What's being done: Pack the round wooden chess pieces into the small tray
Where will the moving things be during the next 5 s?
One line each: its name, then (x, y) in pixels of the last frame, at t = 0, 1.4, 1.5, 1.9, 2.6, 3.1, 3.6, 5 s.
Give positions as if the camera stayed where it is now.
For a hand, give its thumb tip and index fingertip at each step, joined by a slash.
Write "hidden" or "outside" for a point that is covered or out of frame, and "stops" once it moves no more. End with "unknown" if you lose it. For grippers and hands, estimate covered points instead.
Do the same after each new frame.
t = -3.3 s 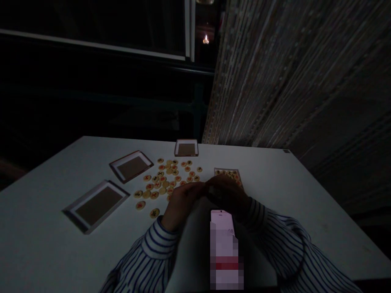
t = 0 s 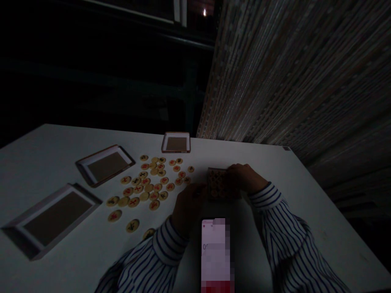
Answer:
round wooden chess piece with red character: (164, 180) (164, 180) (164, 180) (164, 180) (164, 180) (165, 180) (166, 179) (194, 180)
left hand: (207, 189)/(208, 186) (206, 189)/(206, 186) (205, 189)/(206, 186) (206, 191)/(208, 188) (154, 204)/(158, 197) (159, 187)/(162, 181) (163, 183)/(163, 183) (194, 186)/(193, 183)
right hand: (229, 181)/(228, 179) (235, 174)/(231, 172) (237, 171)/(233, 169) (237, 172)/(232, 171) (219, 182)/(218, 182) (185, 181)/(183, 179) (172, 182)/(171, 180) (199, 185)/(194, 181)

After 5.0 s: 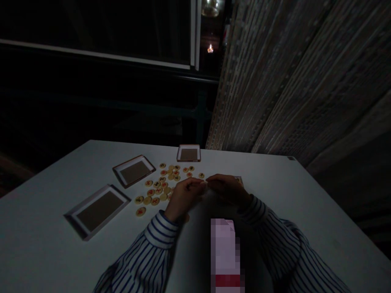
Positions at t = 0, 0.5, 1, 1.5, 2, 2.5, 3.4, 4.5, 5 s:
round wooden chess piece with red character: (205, 182) (219, 184) (225, 180) (231, 177) hidden hidden hidden hidden hidden
left hand: (206, 185)/(205, 184) (218, 183)/(222, 183) (226, 180)/(228, 180) (218, 188)/(218, 184) (216, 189)/(217, 187) (216, 188)/(217, 188) (216, 188)/(216, 188) (215, 192)/(216, 191) (210, 194)/(211, 192)
right hand: (209, 185)/(205, 183) (224, 186)/(220, 183) (228, 187)/(223, 179) (233, 182)/(229, 175) (231, 183)/(229, 180) (231, 185)/(229, 182) (231, 186)/(230, 185) (236, 173)/(232, 171) (237, 173)/(232, 171)

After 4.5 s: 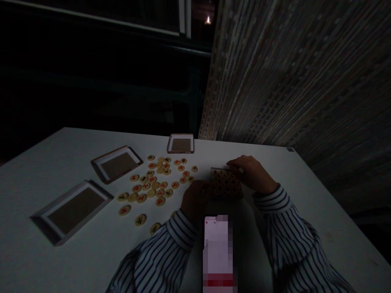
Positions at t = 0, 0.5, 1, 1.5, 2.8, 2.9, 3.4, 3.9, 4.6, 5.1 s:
round wooden chess piece with red character: (177, 162) (177, 162) (177, 162) (177, 162) (177, 162) (177, 162) (177, 162) (176, 162) (171, 164) (186, 171)
left hand: (208, 187)/(209, 187) (201, 192)/(203, 189) (133, 204)/(133, 200) (108, 212)/(110, 209) (110, 216)/(114, 209) (113, 212)/(116, 205) (151, 174)/(156, 170) (157, 168)/(162, 165) (163, 165)/(170, 167) (184, 168)/(190, 172)
right hand: (231, 168)/(227, 166) (233, 169)/(228, 166) (231, 166)/(228, 165) (211, 172)/(210, 172) (202, 181)/(198, 177) (200, 179)/(197, 176) (183, 166)/(185, 167) (175, 164)/(180, 164) (169, 168)/(172, 164) (186, 170)/(187, 167)

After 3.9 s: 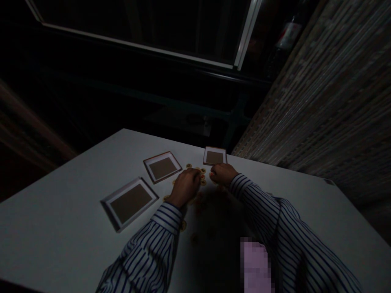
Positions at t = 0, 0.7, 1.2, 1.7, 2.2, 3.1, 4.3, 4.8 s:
round wooden chess piece with red character: (212, 173) (214, 175) (232, 185) (246, 189) (250, 190) (256, 186) hidden hidden
left hand: (199, 177)/(202, 174) (210, 176)/(213, 178) (235, 184)/(236, 187) (249, 191)/(245, 188) (252, 190)/(251, 190) (250, 197)/(250, 195) (248, 200)/(250, 198) (248, 201)/(250, 198)
right hand: (212, 175)/(214, 175) (213, 179)/(214, 175) (234, 185)/(232, 182) (252, 189)/(245, 185) (254, 196)/(249, 188) (259, 192)/(254, 183) (253, 197)/(252, 196) (255, 199)/(251, 195)

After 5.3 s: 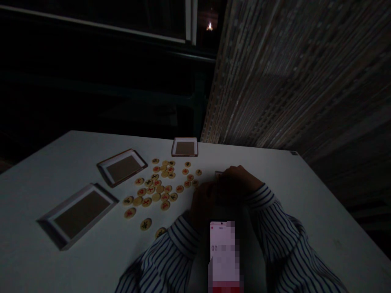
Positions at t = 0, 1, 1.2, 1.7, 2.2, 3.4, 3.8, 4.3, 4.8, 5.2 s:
round wooden chess piece with red character: (185, 171) hidden hidden hidden hidden (187, 168) (190, 165) (193, 161) (204, 167) (216, 165)
left hand: (215, 187)/(218, 184) (200, 174)/(201, 168) (186, 161)/(186, 156) (185, 165)/(186, 161) (186, 170)/(187, 173) (188, 168)/(191, 165) (193, 166)/(194, 164) (198, 162)/(197, 161) (206, 163)/(207, 162) (216, 163)/(215, 158)
right hand: (223, 183)/(223, 182) (230, 160)/(226, 159) (224, 153)/(221, 153) (214, 159)/(212, 160) (212, 161)/(210, 160) (212, 162)/(209, 159) (214, 161)/(211, 158) (216, 161)/(213, 157) (226, 167)/(221, 163) (226, 168)/(220, 161)

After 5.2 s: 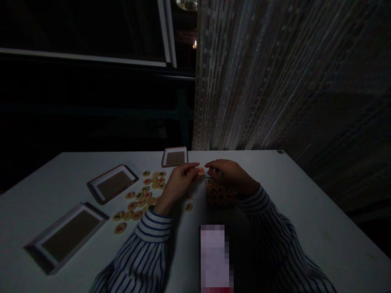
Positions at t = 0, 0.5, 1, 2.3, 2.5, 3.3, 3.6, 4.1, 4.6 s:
round wooden chess piece with red character: (201, 171) (206, 171) (209, 173) hidden hidden hidden hidden hidden hidden
left hand: (200, 169)/(200, 165) (207, 168)/(207, 169) (202, 172)/(205, 169) (201, 175)/(204, 172) (200, 175)/(203, 172) (200, 175)/(203, 172) (201, 175)/(204, 172) (199, 173)/(201, 170) (179, 162)/(180, 158)
right hand: (210, 173)/(204, 167) (208, 173)/(206, 169) (209, 175)/(209, 172) (209, 179)/(212, 180) (209, 179)/(212, 180) (209, 180)/(211, 182) (209, 180)/(212, 182) (212, 175)/(212, 175) (220, 163)/(218, 163)

